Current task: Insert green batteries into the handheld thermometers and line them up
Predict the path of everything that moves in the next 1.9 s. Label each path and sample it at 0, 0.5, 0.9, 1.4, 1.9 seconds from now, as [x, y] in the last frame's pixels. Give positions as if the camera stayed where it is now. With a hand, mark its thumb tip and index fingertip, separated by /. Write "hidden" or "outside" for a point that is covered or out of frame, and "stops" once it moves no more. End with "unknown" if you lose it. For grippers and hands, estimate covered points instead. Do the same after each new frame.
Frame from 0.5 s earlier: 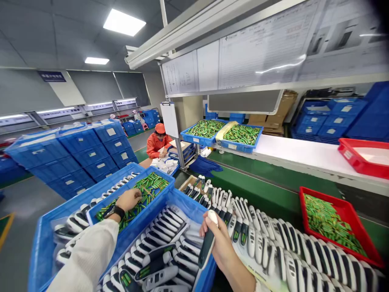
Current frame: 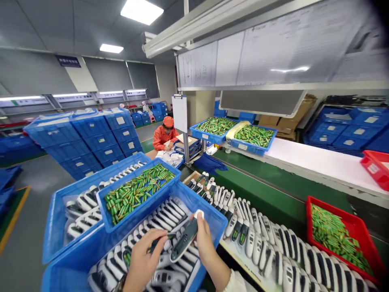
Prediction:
white and grey thermometer: [186, 238] [174, 233] stops
left hand: [164, 235]/[167, 233] [165, 242]/[165, 239] [165, 248]/[166, 244] [166, 249]/[168, 245] [161, 240]/[169, 237]
right hand: [200, 211]/[192, 218] [183, 223]/[181, 222] [184, 224]/[183, 222] stops

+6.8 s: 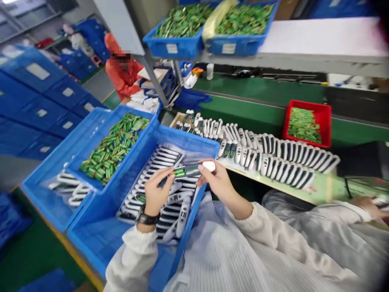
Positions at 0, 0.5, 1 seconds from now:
white and grey thermometer: [190, 170] [180, 173] [183, 178]
pair of green batteries: [179, 173] [173, 177] [175, 186]
left hand: [171, 178]/[172, 171] [162, 178]/[164, 173] [174, 182]/[175, 178]
right hand: [198, 164]/[199, 161] [193, 164]/[193, 163] [189, 168]/[191, 171]

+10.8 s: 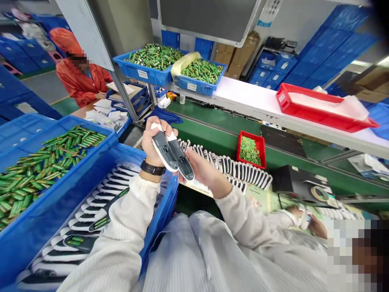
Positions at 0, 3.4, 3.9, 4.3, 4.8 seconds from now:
row of white thermometers: [225, 182] [225, 182] [225, 182] [225, 182] [213, 177]

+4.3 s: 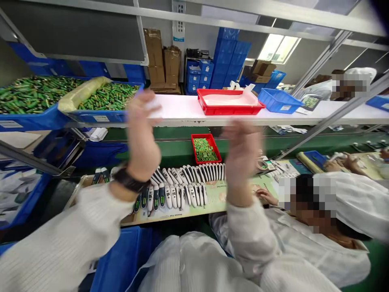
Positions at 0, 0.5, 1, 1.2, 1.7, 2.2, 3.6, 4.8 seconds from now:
row of white thermometers: [187, 196] [179, 195] [183, 195] [187, 192] [204, 193] [214, 193] [215, 195] [211, 195]
white and grey thermometer: hidden hidden [154, 195] [154, 195] [154, 195] [154, 195] [171, 197] [176, 203]
bunch of grey thermometers with green batteries: [145, 199] [145, 199] [145, 199] [145, 199] [145, 199] [145, 199] [145, 199] [129, 187]

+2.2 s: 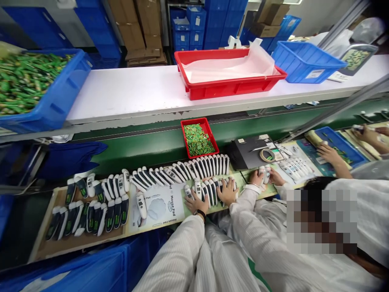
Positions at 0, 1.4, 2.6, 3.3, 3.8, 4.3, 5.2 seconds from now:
white and grey thermometer: [141, 206] [162, 203] [169, 208] [169, 208] [170, 209] [174, 208] [172, 201]
bunch of grey thermometers with green batteries: [112, 214] [112, 214] [110, 210] [115, 213] [126, 211] [153, 206] [157, 203]
left hand: [205, 195]/[191, 191] [168, 204]/[160, 199] [101, 202]/[86, 211] [100, 203]/[87, 215] [118, 206]/[101, 216] [152, 203]/[137, 212] [168, 204]/[151, 202]
right hand: [219, 186]/[223, 179] [193, 204]/[186, 193] [187, 212]/[181, 201] [175, 206]/[173, 198] [170, 205]/[165, 200] [171, 206]/[171, 201] [173, 211]/[169, 197]

